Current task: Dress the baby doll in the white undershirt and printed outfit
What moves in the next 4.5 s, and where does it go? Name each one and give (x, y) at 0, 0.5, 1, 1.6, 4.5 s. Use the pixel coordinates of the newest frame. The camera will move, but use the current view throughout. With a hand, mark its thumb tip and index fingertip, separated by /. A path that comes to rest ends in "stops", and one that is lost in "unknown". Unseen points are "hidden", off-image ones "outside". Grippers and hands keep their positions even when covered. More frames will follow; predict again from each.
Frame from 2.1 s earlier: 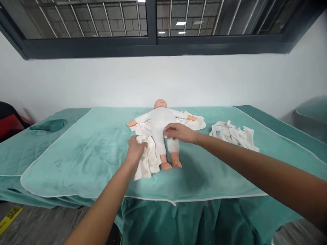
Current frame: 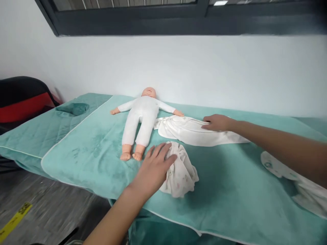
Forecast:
white baby pants with small pastel print: (179, 171) (215, 172) (244, 160) (238, 185) hidden
white baby top: (199, 132) (251, 175) hidden hidden hidden
white long-sleeved baby shirt with teal print: (284, 169) (284, 169) (284, 169) (284, 169) (288, 159)
white baby pants with teal print: (309, 192) (309, 192) (309, 192) (309, 192) outside
left hand: (160, 166)/(177, 158) (200, 157)/(201, 146) (251, 145)/(239, 132) (246, 193)/(221, 146) outside/(248, 241)
right hand: (202, 126)/(207, 127) (238, 170)/(234, 170) (243, 184)/(220, 156) (262, 179)/(229, 162) outside

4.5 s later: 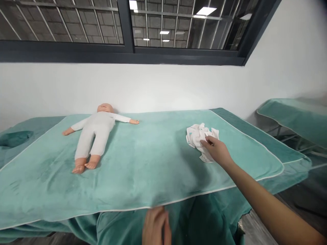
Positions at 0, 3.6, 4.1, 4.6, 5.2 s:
white long-sleeved baby shirt with teal print: (199, 138) (175, 143) (178, 151) (174, 152) (167, 154)
white baby pants with teal print: (207, 141) (212, 123) (217, 135) (221, 145) (224, 150)
left hand: (169, 202)/(168, 195) (144, 147)/(156, 142) (144, 148)/(154, 143) (164, 154)/(162, 147) (151, 155)/(150, 149)
right hand: (202, 141)/(205, 145) (227, 110)/(213, 110) unknown

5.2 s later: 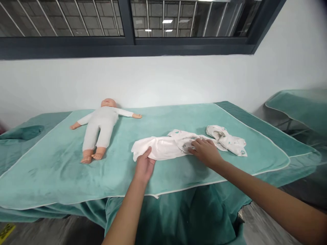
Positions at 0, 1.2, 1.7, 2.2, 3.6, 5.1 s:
white long-sleeved baby shirt with teal print: (169, 146) (159, 148) (147, 151) (149, 138) (162, 143) (163, 136)
left hand: (153, 147)/(152, 141) (147, 137)/(139, 122) (121, 137)/(126, 134) (124, 141)/(130, 129) (137, 126)/(134, 125) (154, 122)/(148, 119)
right hand: (191, 148)/(193, 147) (154, 111)/(153, 109) (157, 135)/(156, 135) (177, 119)/(170, 117) (184, 120)/(182, 119) (164, 123)/(167, 116)

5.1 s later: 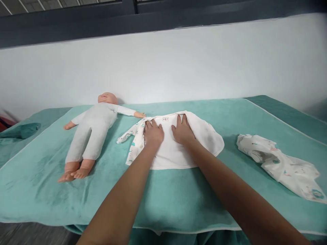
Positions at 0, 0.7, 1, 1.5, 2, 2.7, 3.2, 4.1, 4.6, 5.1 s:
white long-sleeved baby shirt with teal print: (171, 143) (170, 142) (169, 143) (168, 143) (167, 144) (168, 146) (169, 145) (170, 144) (170, 146) (166, 146)
left hand: (160, 125)/(153, 120) (160, 126)/(153, 122) (161, 132)/(153, 126) (160, 141)/(153, 133) (152, 152)/(152, 151) (148, 160)/(148, 168) (127, 145)/(120, 135) (115, 140)/(118, 129) (127, 156)/(127, 152) (123, 160)/(126, 155)
right hand: (173, 127)/(178, 116) (173, 127)/(175, 120) (170, 131)/(169, 125) (165, 139)/(169, 129) (166, 142)/(169, 131) (163, 151)/(163, 137) (152, 138)/(152, 131) (142, 155)/(141, 144) (133, 176)/(134, 161) (196, 138)/(197, 132)

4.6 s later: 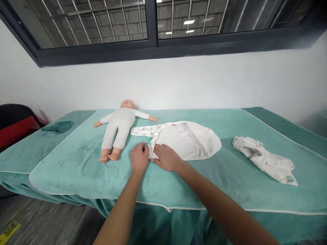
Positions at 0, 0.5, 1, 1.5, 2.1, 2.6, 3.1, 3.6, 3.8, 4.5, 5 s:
left hand: (146, 146)/(146, 144) (144, 149)/(145, 146) (142, 152)/(145, 147) (143, 151)/(146, 147) (143, 151)/(146, 148) (143, 150)/(147, 149) (143, 150)/(147, 149) (144, 150)/(148, 149) (144, 150)/(148, 149) (145, 150)/(147, 148) (153, 151)/(152, 147)
right hand: (152, 160)/(151, 151) (200, 136)/(201, 131) (202, 137)/(203, 140) (213, 128)/(214, 129) (218, 119)/(218, 115) (191, 127)/(190, 124) (216, 124)/(218, 126) (217, 122)/(217, 123) (218, 122)/(218, 124) (210, 126)/(209, 124) (186, 131)/(189, 132)

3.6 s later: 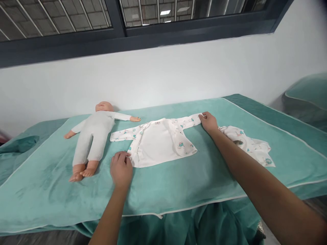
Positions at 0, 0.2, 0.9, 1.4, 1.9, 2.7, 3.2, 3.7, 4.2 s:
left hand: (126, 159)/(130, 157) (126, 159)/(130, 157) (126, 158)/(130, 156) (136, 158)/(136, 154) (135, 157)/(135, 155) (179, 155)/(172, 148) (176, 150)/(178, 144) (194, 157)/(194, 155) (192, 156)/(196, 154)
right hand: (200, 116)/(201, 116) (201, 115)/(202, 117) (193, 121)/(193, 119) (170, 130)/(173, 130) (177, 126)/(179, 126) (179, 124)/(180, 120) (178, 126)/(177, 121) (183, 126)/(181, 120) (181, 126)/(176, 122)

